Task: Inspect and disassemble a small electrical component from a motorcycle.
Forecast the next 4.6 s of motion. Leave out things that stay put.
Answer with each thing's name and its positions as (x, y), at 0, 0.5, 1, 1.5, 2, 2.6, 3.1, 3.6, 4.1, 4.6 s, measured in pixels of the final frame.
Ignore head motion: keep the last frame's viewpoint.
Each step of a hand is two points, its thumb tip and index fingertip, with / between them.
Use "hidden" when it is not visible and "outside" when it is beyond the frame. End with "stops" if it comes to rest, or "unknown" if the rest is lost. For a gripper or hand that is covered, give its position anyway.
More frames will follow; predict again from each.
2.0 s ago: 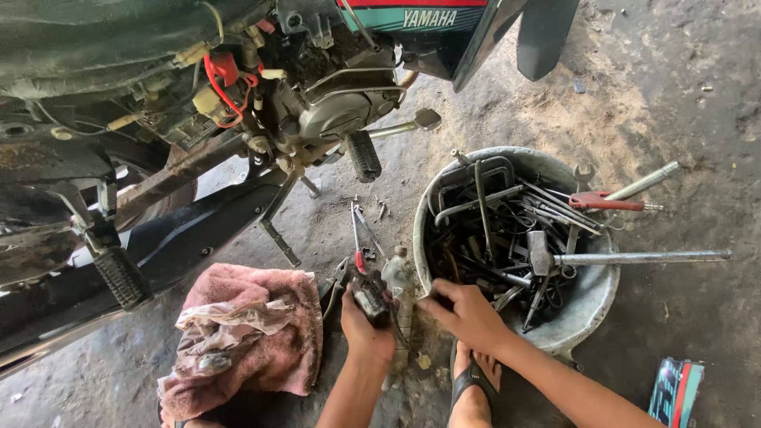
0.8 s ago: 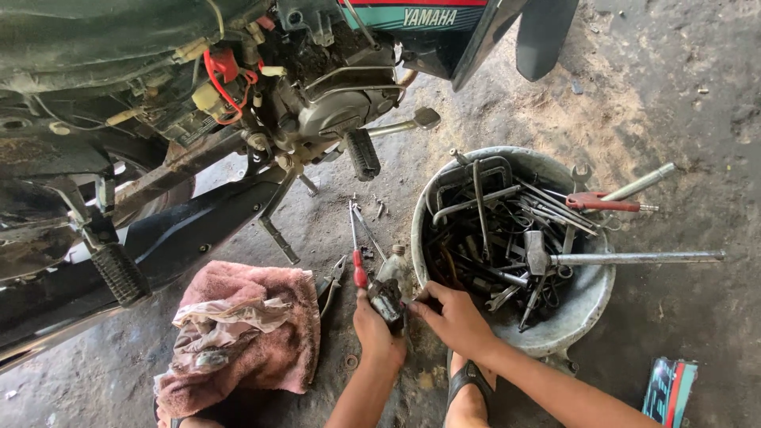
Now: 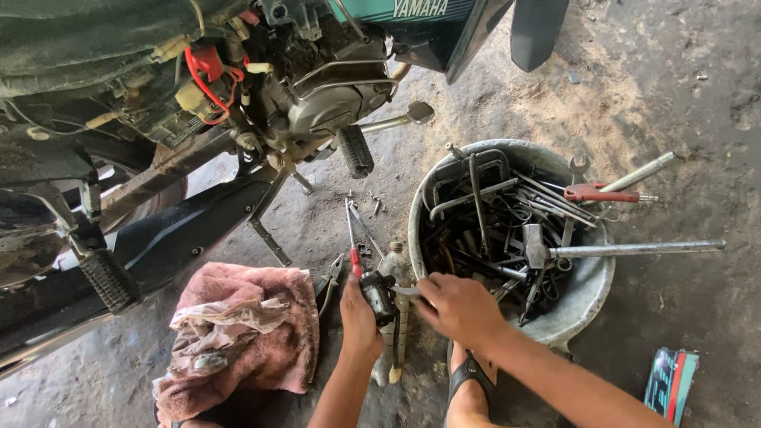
small cylindrical starter motor with cable: (379, 297) (379, 299) (384, 303) (385, 303) (387, 307) (381, 308) (379, 308) (386, 306) (392, 306) (394, 305)
black-handled scraping knife: (416, 294) (423, 302) (419, 284) (417, 307) (416, 312) (422, 306) (420, 304) (420, 307) (420, 302) (414, 295)
left hand: (352, 274)/(374, 277) (356, 273)/(374, 278) (354, 275)/(381, 274) (343, 274)/(386, 268) (343, 291)/(378, 271) (342, 296)/(370, 284) (344, 296)/(373, 282) (349, 291)/(379, 281) (348, 289)/(381, 272) (347, 286)/(390, 271)
right hand: (416, 303)/(426, 291) (419, 307)/(427, 292) (414, 288)/(431, 283) (409, 312)/(419, 302) (407, 315)/(415, 308) (409, 307)/(420, 301) (408, 308)/(416, 294) (415, 306)/(426, 309) (417, 305)/(424, 301) (421, 313)/(419, 292)

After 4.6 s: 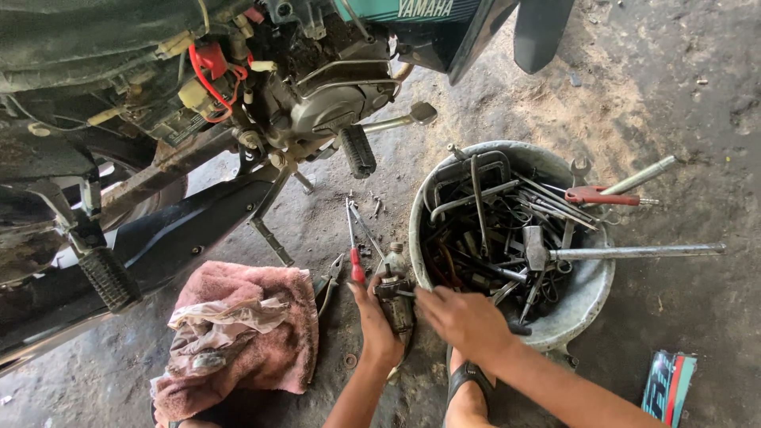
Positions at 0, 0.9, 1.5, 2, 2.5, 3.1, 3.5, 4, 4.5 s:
left hand: (349, 285)/(392, 270) (362, 284)/(386, 269) (364, 281)/(387, 272) (366, 277)/(386, 271) (365, 280)/(384, 269) (345, 271)/(398, 271) (342, 275)/(389, 271) (342, 289)/(371, 273) (343, 283)/(380, 273)

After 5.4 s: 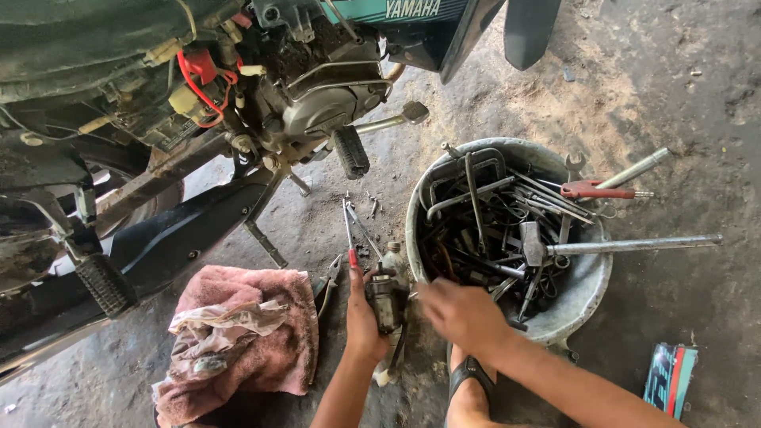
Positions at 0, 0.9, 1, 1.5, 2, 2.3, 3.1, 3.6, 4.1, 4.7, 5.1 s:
small cylindrical starter motor with cable: (385, 302) (382, 298) (384, 298) (384, 298) (384, 299) (386, 298) (382, 305) (377, 303) (388, 309) (402, 318) (392, 320)
black-handled scraping knife: (420, 295) (410, 306) (407, 315) (411, 303) (419, 300) (422, 317) (419, 307) (423, 302) (430, 297) (431, 278) (436, 304)
left hand: (351, 271)/(390, 274) (366, 274)/(387, 276) (366, 274)/(385, 276) (363, 277)/(388, 271) (360, 277)/(386, 277) (366, 273)/(391, 275) (357, 285)/(388, 285) (355, 285)/(382, 283) (378, 285)/(394, 293) (397, 292)/(413, 305) (392, 290)/(404, 309)
right hand: (424, 309)/(420, 287) (415, 317)/(414, 298) (411, 326)/(411, 305) (408, 310)/(410, 299) (409, 303)/(416, 295) (411, 331)/(416, 317) (405, 313)/(409, 302) (417, 309)/(425, 303) (434, 306)/(441, 289) (430, 285)/(435, 276) (438, 318)/(442, 310)

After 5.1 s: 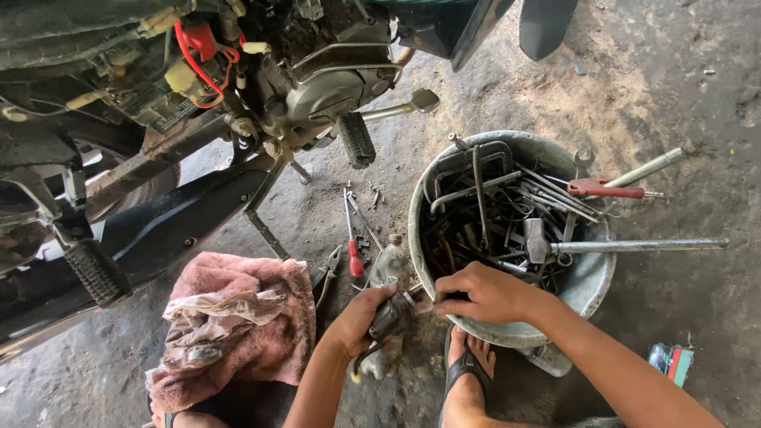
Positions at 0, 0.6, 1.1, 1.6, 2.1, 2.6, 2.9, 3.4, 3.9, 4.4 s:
small cylindrical starter motor with cable: (391, 314) (392, 311) (386, 295) (384, 301) (376, 303) stops
black-handled scraping knife: (438, 300) (427, 308) (418, 298) (416, 298) (407, 306) (404, 314) (402, 307) stops
left hand: (392, 284)/(403, 303) (390, 282)/(404, 297) (368, 274)/(390, 271) (351, 295)/(364, 277) (349, 306)/(359, 289) (345, 303)/(351, 286) (344, 303)/(349, 288) (341, 307)/(341, 288) (341, 304)/(343, 285) (344, 301)/(348, 284)
right hand: (439, 315)/(443, 306) (430, 316)/(439, 304) (414, 305)/(428, 295) (409, 299)/(420, 296) (402, 310)/(418, 311) (400, 320)/(410, 319) (402, 312)/(405, 310) (406, 315)/(404, 298) stops

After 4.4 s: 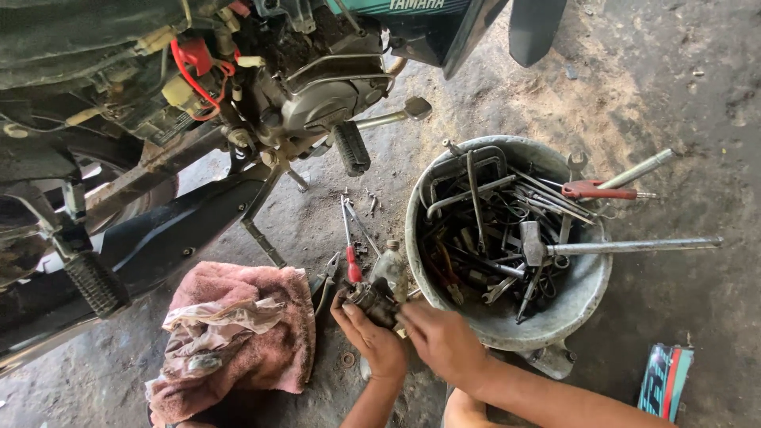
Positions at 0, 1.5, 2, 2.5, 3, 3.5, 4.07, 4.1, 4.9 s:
small cylindrical starter motor with cable: (376, 304) (391, 290) (393, 290) (396, 290) (397, 290) (398, 291) (401, 295) (401, 295) (402, 320)
black-handled scraping knife: (402, 314) (424, 290) (424, 293) (426, 294) (424, 293) (432, 281) (430, 294) (428, 294) (428, 304)
left hand: (346, 306)/(351, 289) (409, 303)/(380, 269) (409, 306)/(384, 271) (410, 303)/(380, 273) (410, 305)/(381, 273) (410, 309)/(394, 274) (411, 314)/(402, 278) (411, 315)/(402, 279) (393, 332)/(408, 301)
right hand: (403, 322)/(404, 308) (427, 305)/(427, 287) (427, 312)/(428, 298) (429, 307)/(429, 288) (429, 307)/(429, 286) (438, 289)/(443, 280) (435, 303)/(436, 290) (431, 310)/(431, 295) (442, 317)/(427, 307)

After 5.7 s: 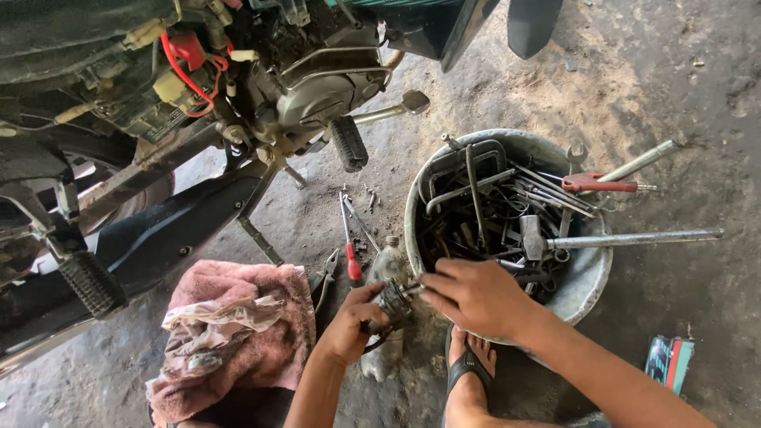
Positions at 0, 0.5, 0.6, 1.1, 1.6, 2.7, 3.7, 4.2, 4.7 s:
small cylindrical starter motor with cable: (389, 306) (386, 305) (383, 303) (378, 305) (379, 309) (369, 309) (381, 301) (375, 299) (367, 302)
black-handled scraping knife: (420, 290) (426, 308) (424, 307) (412, 307) (413, 291) (418, 297) (406, 309) (411, 295) (412, 293)
left hand: (380, 315)/(388, 287) (377, 318)/(384, 287) (375, 314)/(373, 283) (365, 299)/(373, 284) (360, 302)/(384, 292) (361, 282)/(383, 291) (366, 283)/(389, 286) (354, 284)/(379, 273) (347, 287)/(363, 267)
right hand: (426, 298)/(427, 281) (431, 320)/(439, 310) (428, 318)/(437, 309) (414, 321)/(428, 310) (417, 298)/(425, 290) (427, 315)/(431, 303) (405, 330)/(408, 317) (411, 308)/(418, 300) (412, 303)/(418, 291)

